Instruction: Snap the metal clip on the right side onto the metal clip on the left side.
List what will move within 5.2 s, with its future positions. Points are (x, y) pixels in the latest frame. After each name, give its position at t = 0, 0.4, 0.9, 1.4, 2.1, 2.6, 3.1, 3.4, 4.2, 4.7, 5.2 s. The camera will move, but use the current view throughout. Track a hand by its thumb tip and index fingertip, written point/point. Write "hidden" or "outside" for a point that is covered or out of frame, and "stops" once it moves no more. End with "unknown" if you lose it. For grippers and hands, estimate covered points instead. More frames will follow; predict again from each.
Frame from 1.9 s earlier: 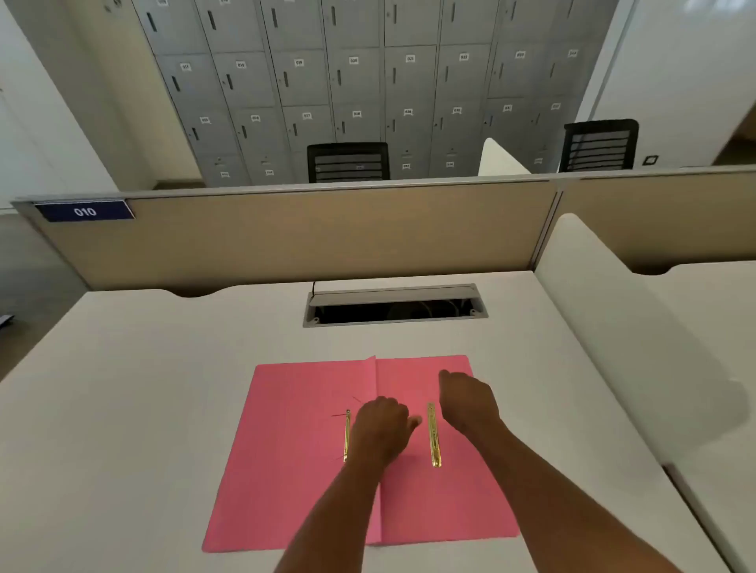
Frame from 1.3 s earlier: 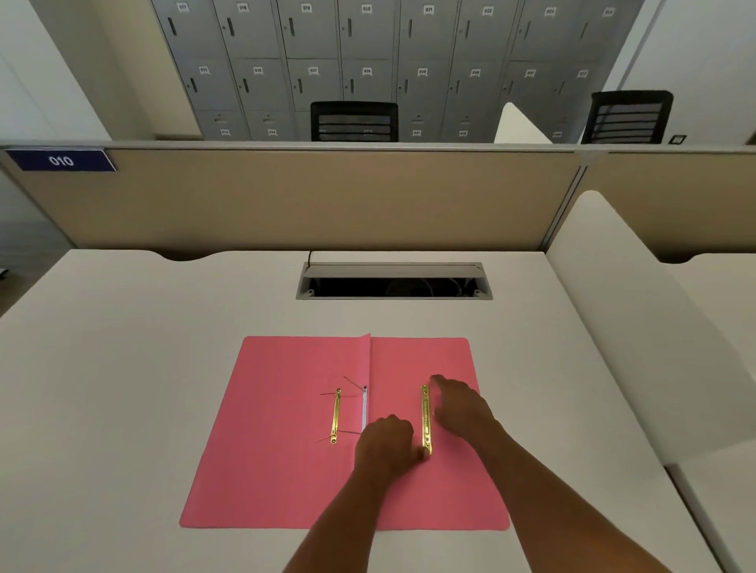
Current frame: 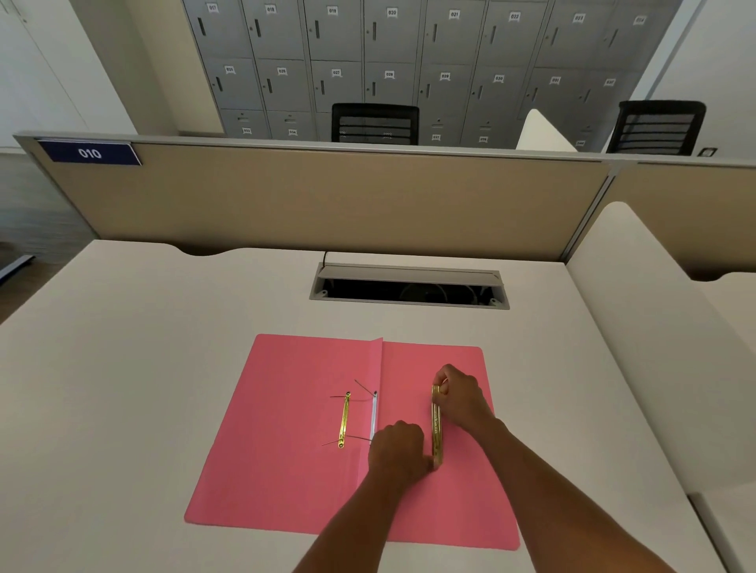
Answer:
gold metal clip bar: (437, 428) (398, 395) (332, 406) (343, 408) (352, 411) (352, 412) (352, 411) (352, 411) (352, 414) (359, 415) (367, 420)
left hand: (436, 457)/(413, 449) (391, 399)/(396, 402) (327, 407)/(332, 413) (339, 408)/(342, 409) (351, 413)/(352, 415) (352, 415)/(351, 417) (352, 415)/(352, 417) (351, 414)/(351, 416) (351, 417)/(350, 421) (363, 416)/(361, 418) (352, 429)/(361, 425)
right hand: (438, 396)/(437, 389) (402, 366)/(405, 358) (370, 438)/(360, 424) (358, 444)/(351, 444) (355, 444)/(352, 442) (355, 444)/(353, 440) (372, 399)/(368, 389) (361, 395)/(356, 389) (365, 395)/(359, 391) (371, 400)/(369, 401) (370, 410)/(372, 418)

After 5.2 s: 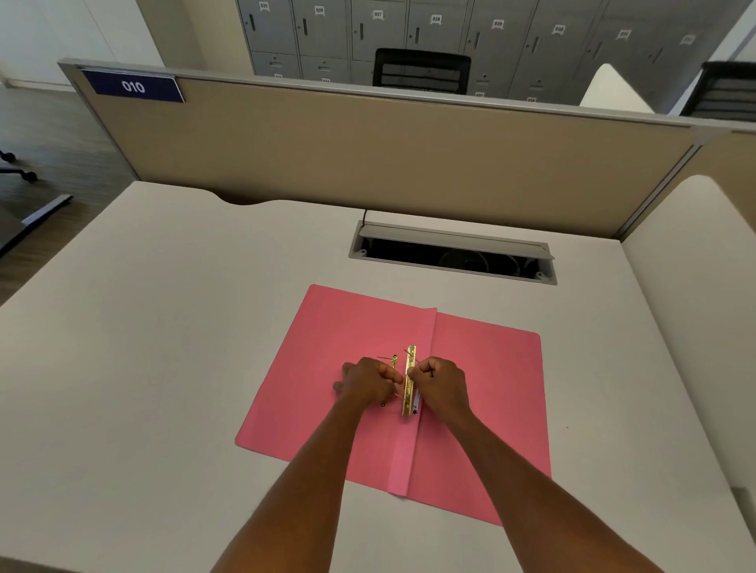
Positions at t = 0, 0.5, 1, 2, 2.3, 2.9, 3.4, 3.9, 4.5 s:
left hand: (392, 388)/(401, 385) (391, 399)/(396, 382) (407, 386)/(395, 387) (416, 386)/(385, 373) (416, 387)/(386, 373) (416, 387)/(387, 375) (417, 385)/(388, 374) (416, 387)/(406, 354) (416, 385)/(407, 351)
right hand: (411, 371)/(413, 380) (417, 374)/(421, 385) (421, 383)/(425, 390) (421, 357)/(419, 354) (432, 357)/(427, 353) (420, 355)/(421, 355) (423, 355)/(427, 356) (425, 353)/(426, 352) (422, 352)/(423, 344)

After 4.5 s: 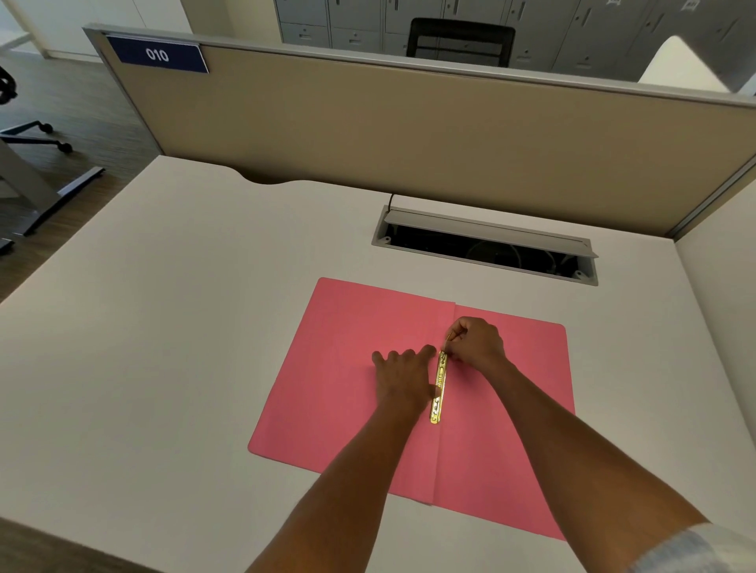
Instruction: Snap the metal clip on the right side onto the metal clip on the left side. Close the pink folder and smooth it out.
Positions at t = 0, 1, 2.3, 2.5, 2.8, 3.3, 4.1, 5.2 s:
left hand: (437, 387)/(429, 349) (437, 388)/(430, 351) (436, 408)/(431, 356) (435, 410)/(430, 357) (434, 408)/(428, 360) (434, 408)/(424, 364) (434, 408)/(427, 356) (337, 357)/(319, 340)
right hand: (445, 351)/(446, 343) (439, 424)/(443, 422) (439, 433)/(431, 425) (443, 432)/(434, 423) (449, 433)/(441, 423) (441, 437)/(436, 429) (477, 419)/(483, 397) (485, 404)/(511, 375)

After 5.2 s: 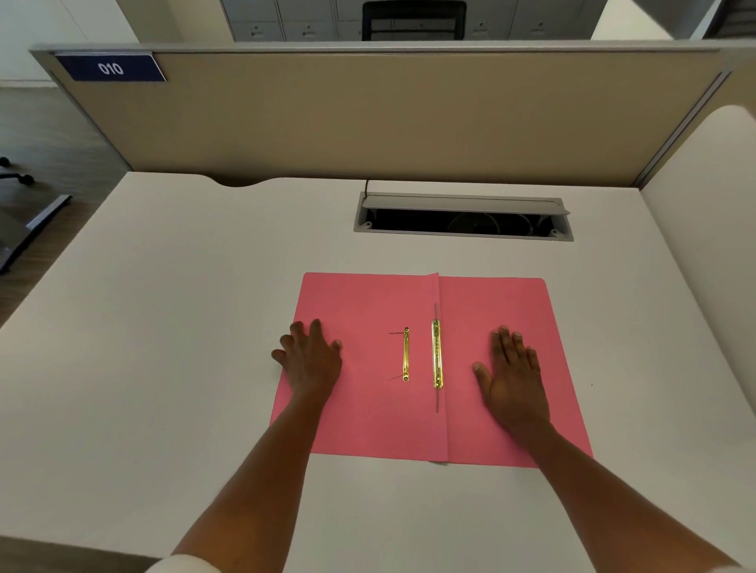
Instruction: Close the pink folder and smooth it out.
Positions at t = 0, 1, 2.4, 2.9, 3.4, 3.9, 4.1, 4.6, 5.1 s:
pink paper folder: (428, 364) (428, 364) (435, 361) (444, 358) (489, 364) (509, 369) stops
left hand: (335, 342)/(316, 328) (295, 313)/(287, 333) (299, 279)/(345, 297) unknown
right hand: (481, 364)/(502, 334) (480, 365)/(501, 334) (482, 363)/(502, 333) (488, 363)/(510, 331) (533, 369)/(551, 338) (591, 377)/(598, 347) (598, 379)/(601, 350) (558, 381)/(593, 354) (563, 379)/(593, 355)

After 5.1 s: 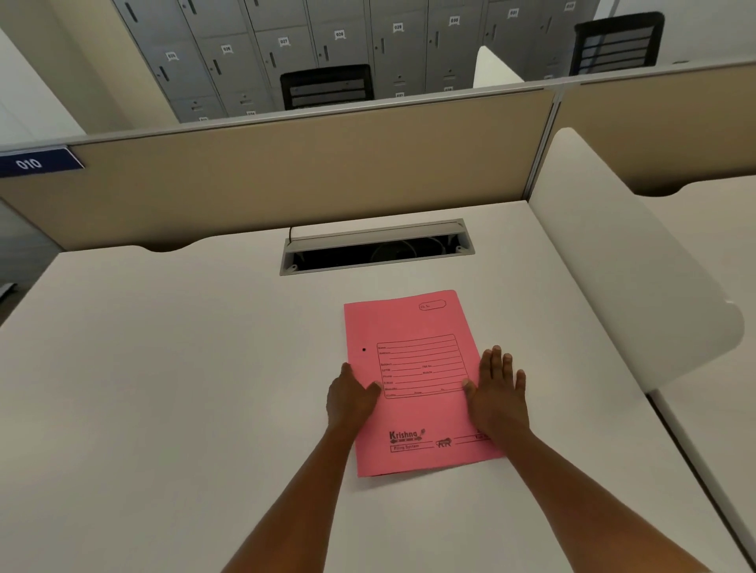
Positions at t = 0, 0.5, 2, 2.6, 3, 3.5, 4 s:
pink paper folder: (421, 378) (414, 375) (230, 321) (224, 299) (234, 302) (227, 299) (226, 298)
left hand: (380, 384)/(358, 372) (362, 381)/(351, 357) (169, 332)/(169, 313) (171, 303)/(161, 286) (182, 305)/(176, 297) (202, 297)/(194, 278) (240, 311)/(229, 290)
right hand: (469, 379)/(493, 351) (461, 378)/(486, 355) (269, 305)/(270, 282) (257, 292)/(260, 277) (268, 294)/(276, 285) (250, 290)/(264, 277) (247, 309)/(261, 285)

